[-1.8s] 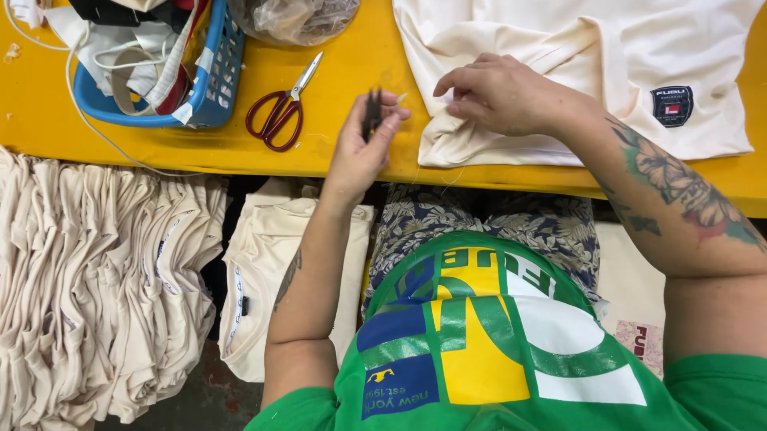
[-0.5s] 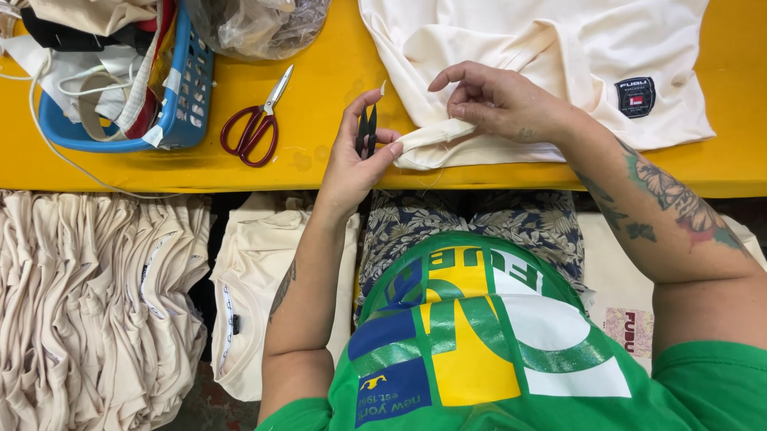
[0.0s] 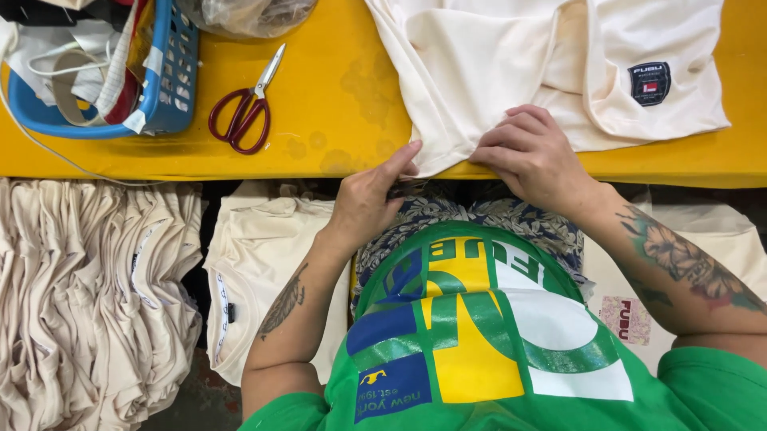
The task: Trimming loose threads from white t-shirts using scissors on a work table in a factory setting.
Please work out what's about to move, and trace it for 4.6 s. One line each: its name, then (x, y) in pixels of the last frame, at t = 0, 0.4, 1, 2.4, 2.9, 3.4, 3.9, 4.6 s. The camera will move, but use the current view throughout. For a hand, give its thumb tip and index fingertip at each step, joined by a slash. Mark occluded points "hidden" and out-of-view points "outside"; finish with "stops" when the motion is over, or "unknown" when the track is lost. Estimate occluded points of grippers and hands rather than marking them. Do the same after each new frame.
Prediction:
cream white FUBU t-shirt: (545, 66) (549, 65) (547, 62) (549, 54) (550, 55) (551, 54) (554, 56) (538, 42)
black thread snips: (405, 188) (408, 190) (361, 155) (386, 135) (413, 133) (414, 131) (403, 140) (296, 124)
left hand: (404, 184)/(413, 143) (414, 185)/(417, 141) (395, 159)/(368, 104) (420, 144)/(416, 136) (423, 145)/(421, 139) (423, 144)/(423, 137) (428, 138)/(426, 132) (308, 104)/(302, 104)
right hand: (474, 157)/(471, 156) (482, 169)/(474, 166) (455, 123)/(451, 121) (440, 139)/(437, 129) (435, 140)/(429, 135) (437, 142)/(427, 136) (437, 136)/(432, 130) (614, 131)/(716, 95)

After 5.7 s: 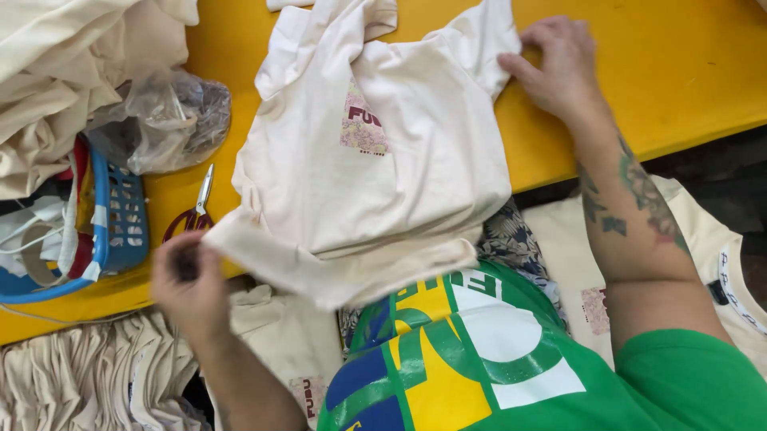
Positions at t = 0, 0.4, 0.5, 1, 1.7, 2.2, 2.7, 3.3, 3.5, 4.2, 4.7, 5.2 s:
cream white FUBU t-shirt: (378, 150) (349, 153) (350, 153) (348, 150) (425, 144) (418, 151) (414, 149) (415, 151) (415, 151) (416, 158) (410, 157) (421, 139)
black thread snips: (186, 263) (314, 203) (340, 199) (330, 188) (368, 140) (346, 75) (357, 103) (370, 99) (351, 94) (317, 112) (304, 121) (235, 141)
left hand: (207, 245)/(201, 238) (321, 194)/(326, 172) (344, 196)/(351, 174) (342, 181)/(342, 167) (371, 124)/(379, 107) (355, 74)/(361, 67) (368, 111)/(357, 81) (372, 107)/(368, 82) (360, 103)/(352, 81) (345, 106)/(340, 136) (332, 100)/(338, 118) (239, 144)/(213, 121)
right hand: (507, 51)/(526, 44) (429, 95)/(413, 90) (420, 108)/(411, 110) (397, 168)/(397, 149) (488, 101)/(490, 101) (397, 97)/(398, 88) (390, 89)/(384, 96) (388, 97)/(377, 97) (389, 97)/(379, 87) (384, 119)/(383, 110) (356, 111)/(357, 111) (342, 93)/(355, 73)

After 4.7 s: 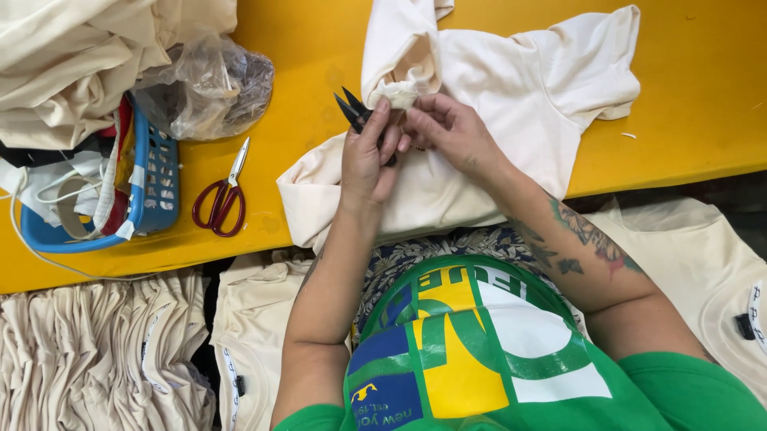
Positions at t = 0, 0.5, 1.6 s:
cream white FUBU t-shirt: (455, 162) (468, 144) (469, 133)
black thread snips: (356, 114) (280, 126) (261, 130)
red-handled scissors: (225, 192) (225, 192) (312, 140)
left hand: (386, 96)/(390, 114) (284, 129)/(261, 103) (315, 171)/(298, 135)
right hand: (407, 109)/(406, 108) (395, 89)/(410, 70) (354, 85)/(370, 35)

